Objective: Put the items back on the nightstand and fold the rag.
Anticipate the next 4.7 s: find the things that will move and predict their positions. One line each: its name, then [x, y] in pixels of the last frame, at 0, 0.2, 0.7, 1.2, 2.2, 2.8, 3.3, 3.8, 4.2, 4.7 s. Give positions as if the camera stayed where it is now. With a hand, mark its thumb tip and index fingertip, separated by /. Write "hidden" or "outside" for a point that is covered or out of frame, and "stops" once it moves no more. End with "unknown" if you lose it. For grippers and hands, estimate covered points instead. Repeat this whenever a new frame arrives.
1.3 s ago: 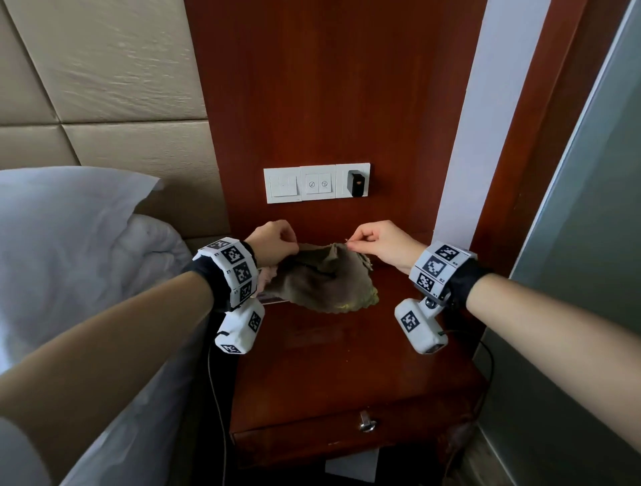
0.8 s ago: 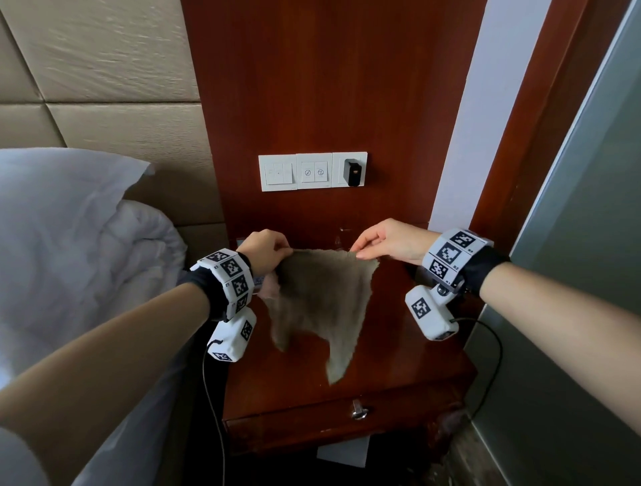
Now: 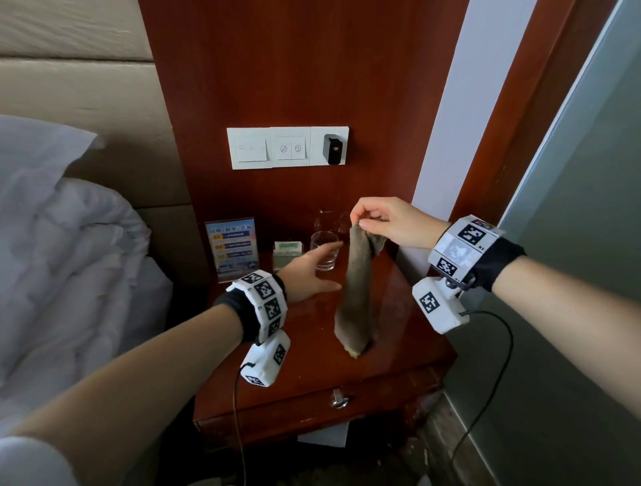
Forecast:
olive-brown cleaning rag: [357, 291] [354, 291] [341, 248] [318, 324] [314, 338] [301, 360] [279, 373] [269, 375] [262, 378] [178, 478]
left hand: [339, 287]/[342, 242] [353, 285]/[361, 252] [301, 226]/[300, 212] [273, 327]/[280, 322] [276, 360]/[271, 349] [259, 391]/[257, 382] [236, 376]/[234, 373] [228, 379]/[226, 377] [233, 386]/[226, 382] [143, 474]/outside
right hand: [358, 224]/[352, 227] [365, 226]/[357, 231] [379, 184]/[371, 186] [359, 310]/[353, 312] [352, 350]/[371, 349] [354, 367]/[358, 361] [321, 343]/[320, 331] [286, 337]/[291, 336] [272, 377]/[281, 367] [187, 471]/[172, 459]

